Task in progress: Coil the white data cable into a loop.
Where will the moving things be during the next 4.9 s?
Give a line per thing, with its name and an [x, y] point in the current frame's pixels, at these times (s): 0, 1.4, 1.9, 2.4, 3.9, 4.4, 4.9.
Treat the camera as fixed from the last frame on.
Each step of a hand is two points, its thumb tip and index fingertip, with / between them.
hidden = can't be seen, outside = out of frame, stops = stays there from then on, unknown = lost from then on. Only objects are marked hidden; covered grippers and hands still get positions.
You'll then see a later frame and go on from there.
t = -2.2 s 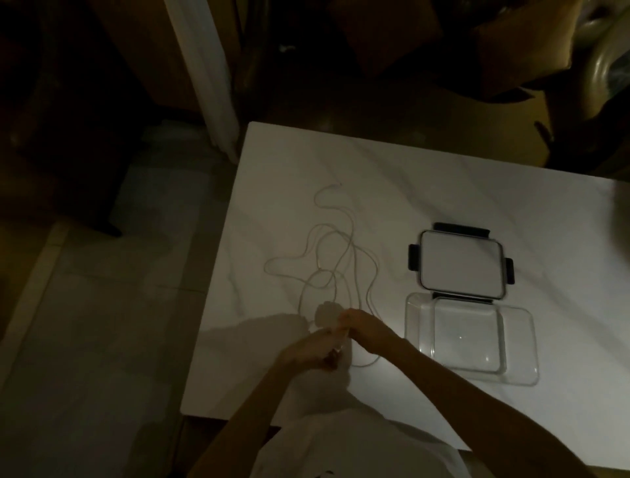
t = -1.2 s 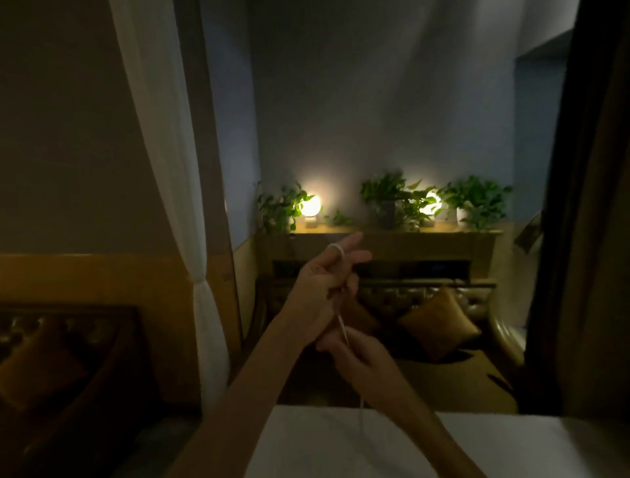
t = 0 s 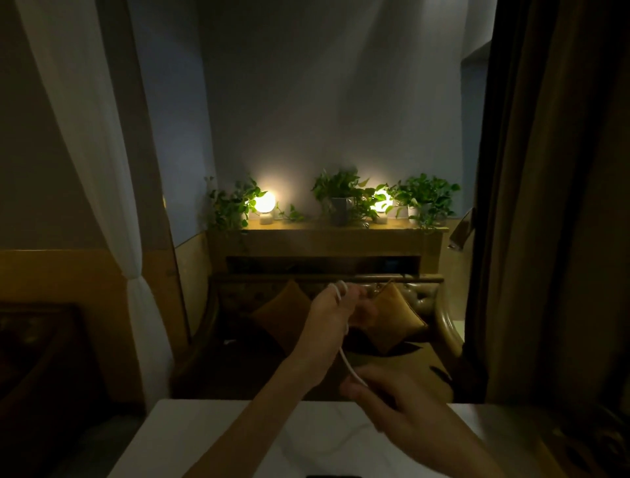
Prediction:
white data cable: [344, 325] [354, 279] [389, 320] [387, 340] [373, 314] [380, 336] [401, 321]
left hand: [353, 287]/[366, 300] [321, 231]/[377, 258] [360, 256]/[421, 310] [382, 289]/[411, 342] [414, 287]/[397, 315] [389, 302]/[384, 304] [380, 308]/[387, 306]
right hand: [344, 383]/[338, 395] [361, 336]/[352, 341] [391, 283]/[384, 291] [411, 304]/[399, 303] [380, 311]/[371, 305] [390, 319]/[379, 314] [414, 298]/[398, 298]

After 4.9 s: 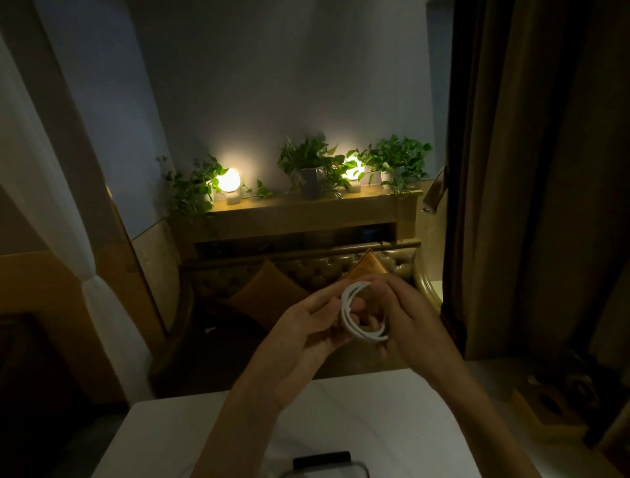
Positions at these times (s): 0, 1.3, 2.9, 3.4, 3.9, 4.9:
white data cable: [364, 311] [359, 335] [357, 344] [366, 344] [366, 332] [355, 360]
left hand: [340, 298]/[351, 292] [354, 318]/[368, 301] unknown
right hand: [377, 283]/[358, 285] [364, 305]/[347, 302] [360, 323]/[356, 309] [373, 315]/[360, 307] [374, 306]/[360, 303] [360, 326]/[345, 320]

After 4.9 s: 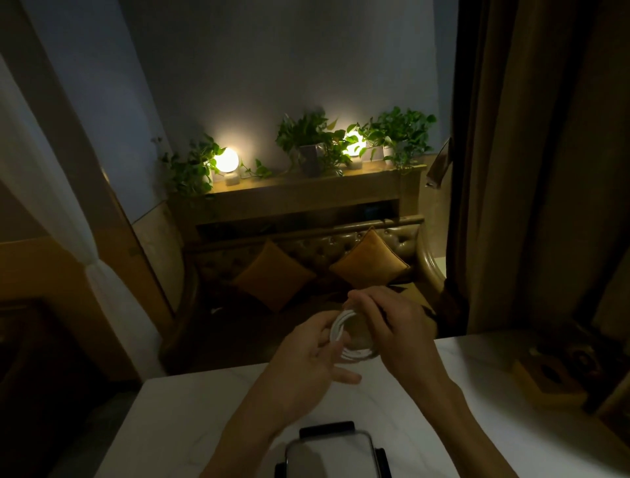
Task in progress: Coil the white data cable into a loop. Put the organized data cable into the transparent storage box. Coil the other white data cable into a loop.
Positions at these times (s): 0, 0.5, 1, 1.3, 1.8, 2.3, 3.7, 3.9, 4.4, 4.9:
white data cable: [353, 335] [335, 338] [336, 334] [331, 338] [330, 338] [315, 425] outside outside outside outside
white data cable: [202, 453] [202, 453] [202, 453] [202, 453] [202, 453] [202, 453] [202, 453] [202, 453] [202, 453] outside
left hand: [348, 331]/[361, 311] [332, 307]/[342, 295] [326, 309]/[337, 311] [322, 314]/[332, 312] [316, 326]/[318, 315] [311, 433]/[311, 427] outside outside outside outside
right hand: [359, 301]/[344, 295] [332, 299]/[319, 302] [365, 301]/[351, 295] [366, 312]/[350, 302] [338, 333]/[324, 319] [331, 401]/[320, 415] outside outside outside outside

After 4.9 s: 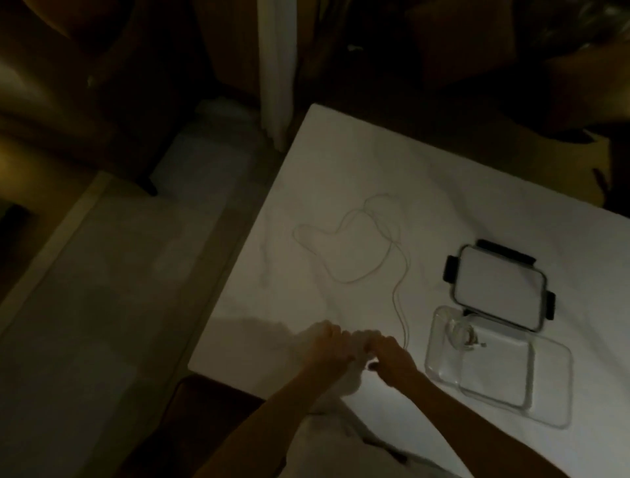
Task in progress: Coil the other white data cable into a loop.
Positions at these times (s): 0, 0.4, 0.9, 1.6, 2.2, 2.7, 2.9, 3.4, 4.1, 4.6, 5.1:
white data cable: [362, 256] [370, 256] outside outside outside outside outside outside outside outside outside
left hand: [349, 349]/[344, 334] [363, 373]/[363, 350] unknown
right hand: [370, 360]/[369, 341] [385, 348]/[381, 345] outside unknown

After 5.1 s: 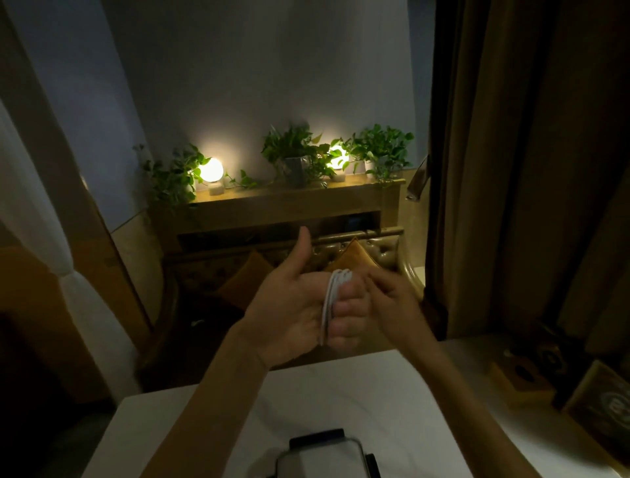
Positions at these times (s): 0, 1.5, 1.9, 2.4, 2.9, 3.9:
white data cable: [333, 304] [354, 335] [354, 325] [359, 332] [362, 324] [342, 335]
left hand: [315, 229]/[351, 294] [357, 310]/[349, 322] [340, 294]/[358, 287] [346, 304]/[357, 301] [365, 306]/[354, 295] [343, 317]/[354, 300]
right hand: [347, 273]/[339, 289] [377, 320]/[359, 319] [380, 301]/[358, 299] [361, 321]/[349, 306] [363, 337]/[367, 300] [351, 326]/[340, 312]

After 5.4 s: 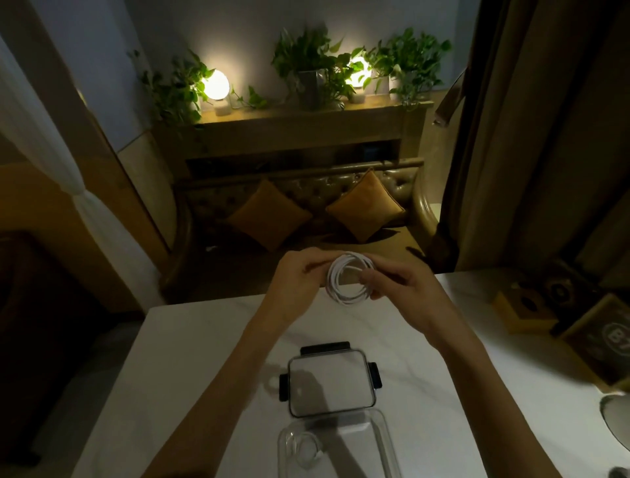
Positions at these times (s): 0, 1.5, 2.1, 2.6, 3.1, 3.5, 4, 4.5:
white data cable: [349, 278] [357, 271] [346, 280] [332, 332] [308, 373] [314, 351] [319, 335] [335, 316]
left hand: [330, 264]/[343, 259] [339, 270]/[341, 259] [338, 284]/[340, 276] [316, 324]/[321, 323] [311, 374]/[308, 355] [316, 348]/[315, 332] [312, 321]/[320, 314] [336, 320]/[335, 321]
right hand: [366, 270]/[353, 254] [369, 263]/[360, 248] [363, 270]/[349, 257] [347, 313]/[333, 319] [320, 364]/[312, 351] [329, 343]/[322, 328] [335, 325]/[323, 318] [348, 304]/[344, 293]

